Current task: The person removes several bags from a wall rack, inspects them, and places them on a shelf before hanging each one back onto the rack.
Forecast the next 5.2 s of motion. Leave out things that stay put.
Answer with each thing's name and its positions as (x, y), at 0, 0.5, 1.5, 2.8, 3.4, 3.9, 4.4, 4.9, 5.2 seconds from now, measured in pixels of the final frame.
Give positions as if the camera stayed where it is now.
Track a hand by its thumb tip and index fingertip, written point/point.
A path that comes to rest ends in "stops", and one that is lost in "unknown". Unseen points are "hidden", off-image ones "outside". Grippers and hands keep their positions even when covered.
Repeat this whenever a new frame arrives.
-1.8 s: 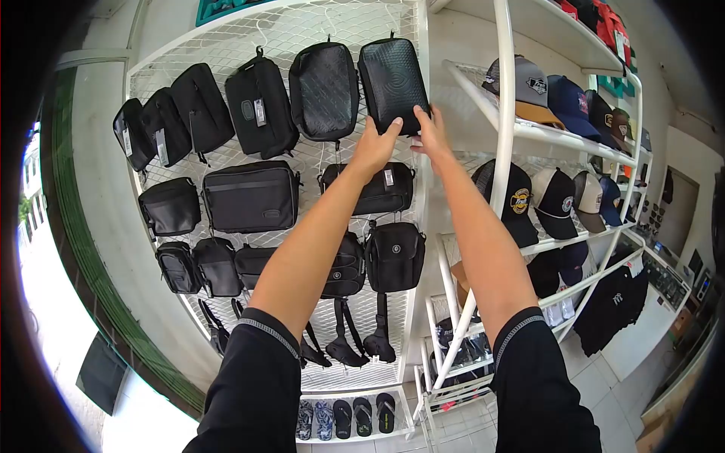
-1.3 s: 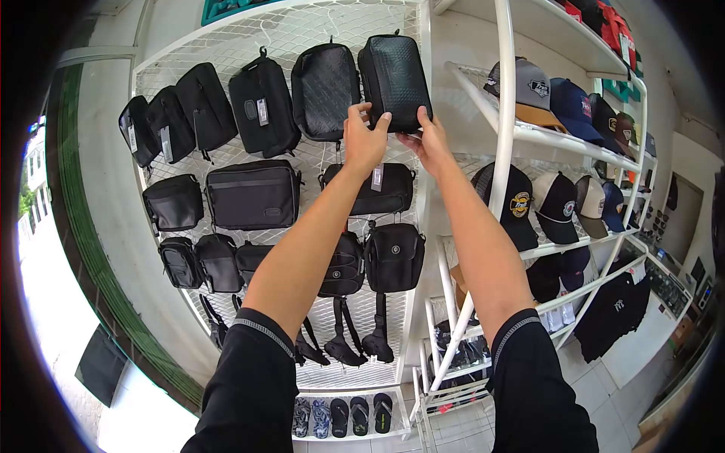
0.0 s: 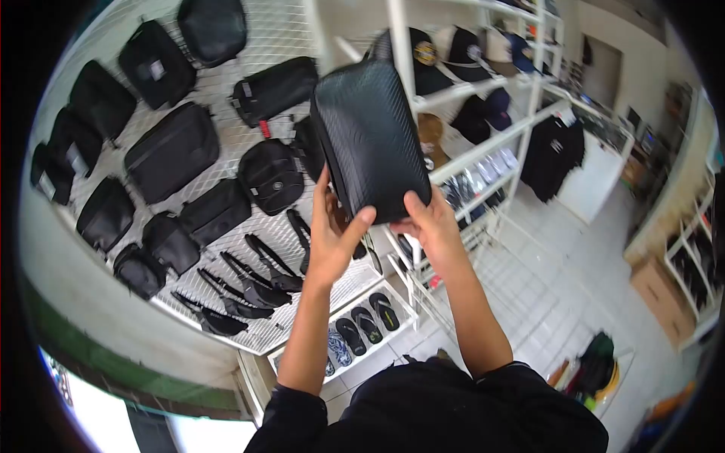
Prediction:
black carbon-textured pouch: (369, 142) (513, 322) (573, 339) stops
black embossed leather pouch: (212, 27) (212, 27) (212, 27) (212, 27) (212, 27) (212, 27) (212, 27) (211, 17) (203, 7)
left hand: (372, 208)/(326, 167) (488, 358)/(483, 324) (566, 346)/(557, 338) (529, 337)/(521, 336) (349, 238)/(346, 224) (199, 126)/(195, 111) (208, 65)/(195, 73) (205, 52)/(200, 61) (195, 42)/(190, 51)
right hand: (408, 194)/(407, 178) (509, 361)/(512, 355) (569, 354)/(566, 359) (552, 343)/(548, 343) (397, 225)/(391, 216) (230, 83)/(231, 76) (229, 37)/(252, 27) (237, 31)/(246, 28) (230, 19)/(239, 18)

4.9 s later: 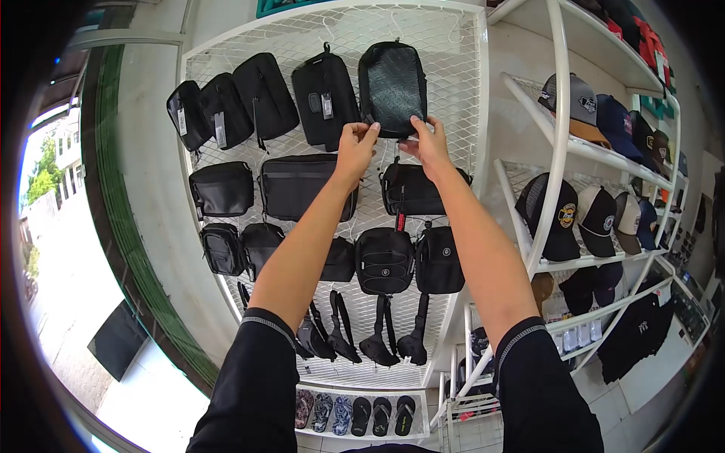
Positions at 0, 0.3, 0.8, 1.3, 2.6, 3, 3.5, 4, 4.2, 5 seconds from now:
black embossed leather pouch: (393, 89) (388, 75) (369, 90) (423, 287) outside stops
left hand: (377, 124)/(369, 128) (372, 109)/(364, 113) (347, 129)/(333, 126) (389, 330)/(384, 292) outside outside outside outside outside (306, 220)/(310, 208)
right hand: (412, 119)/(421, 118) (410, 103)/(417, 104) (399, 124)/(408, 121) (441, 340)/(440, 331) outside outside outside outside outside (343, 236)/(346, 216)

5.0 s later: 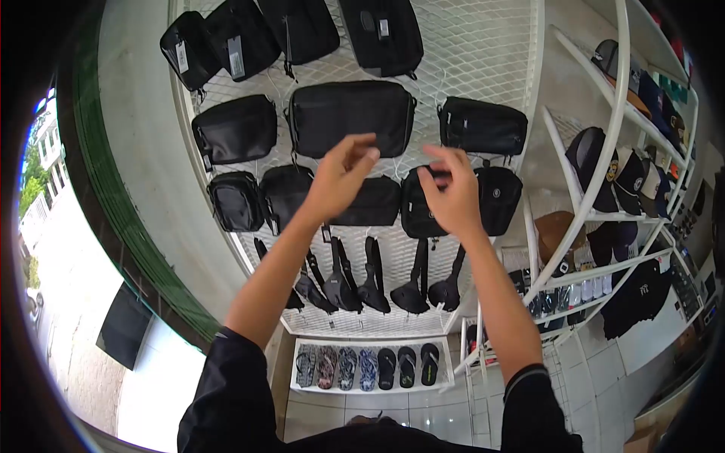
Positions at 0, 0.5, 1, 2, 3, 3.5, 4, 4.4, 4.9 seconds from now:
black pouch with oval patch: (383, 32) (383, 32) (370, 10) (479, 289) (568, 428) (558, 432) stops
left hand: (375, 154)/(374, 140) (365, 69)/(348, 57) (353, 32)/(340, 30) (447, 328)/(439, 303) (556, 426)/(556, 421) (542, 429)/(543, 425) (545, 423)/(550, 419) (528, 433)/(530, 425) (515, 399)/(515, 389)
right hand: (423, 173)/(427, 148) (405, 53)/(433, 49) (395, 32)/(403, 34) (479, 337)/(486, 330) (551, 445)/(552, 448) (542, 446)/(543, 448) (546, 442)/(548, 444) (534, 444)/(536, 448) (531, 402)/(534, 399)

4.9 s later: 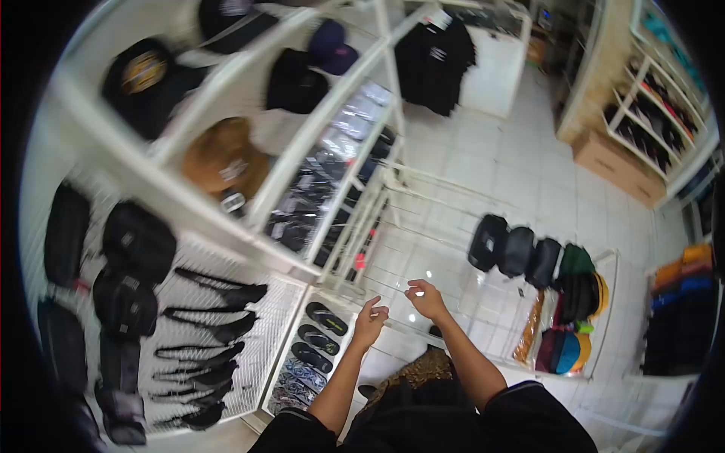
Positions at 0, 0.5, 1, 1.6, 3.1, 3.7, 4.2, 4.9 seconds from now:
black pouch with dark tag: hidden hidden hidden hidden hidden (252, 325) (447, 256) (455, 231)
left hand: (386, 311)/(379, 298) (143, 371)/(130, 354) unknown
right hand: (407, 292)/(410, 282) (159, 357)/(149, 342) unknown

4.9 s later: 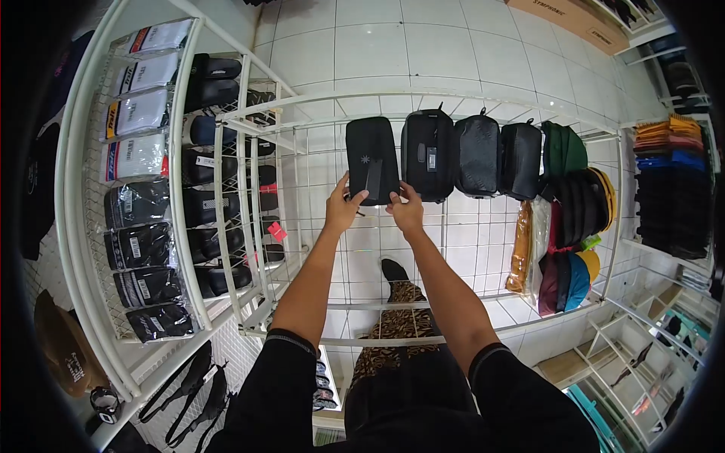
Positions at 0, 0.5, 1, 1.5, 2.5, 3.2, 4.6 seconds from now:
left hand: (365, 194)/(347, 174) (359, 244)/(343, 225) (227, 403)/(209, 385) unknown
right hand: (391, 191)/(399, 182) (369, 245)/(372, 231) (227, 398)/(218, 380) unknown

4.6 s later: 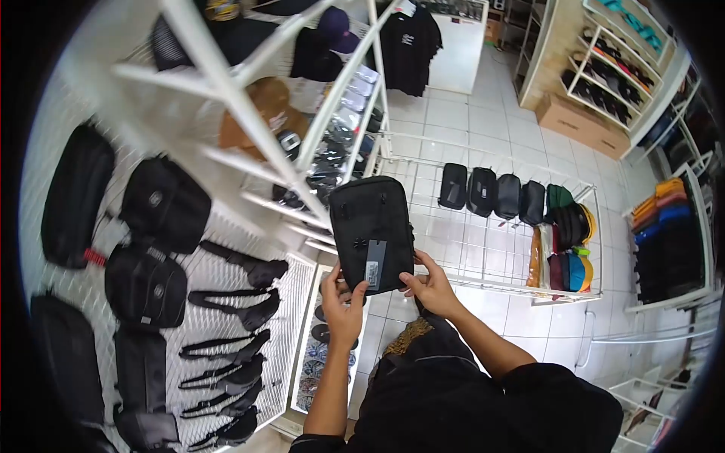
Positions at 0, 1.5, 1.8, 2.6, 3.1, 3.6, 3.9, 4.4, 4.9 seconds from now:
black pouch with grey barcode tag: (372, 234) (425, 181) (425, 181) (425, 181) hidden hidden hidden hidden hidden
left hand: (364, 283)/(341, 264) (416, 200)/(406, 187) (416, 227)/(412, 220) (161, 428)/(148, 418) unknown
right hand: (401, 275)/(407, 249) (429, 207)/(436, 201) (422, 220)/(421, 219) (159, 402)/(150, 392) unknown

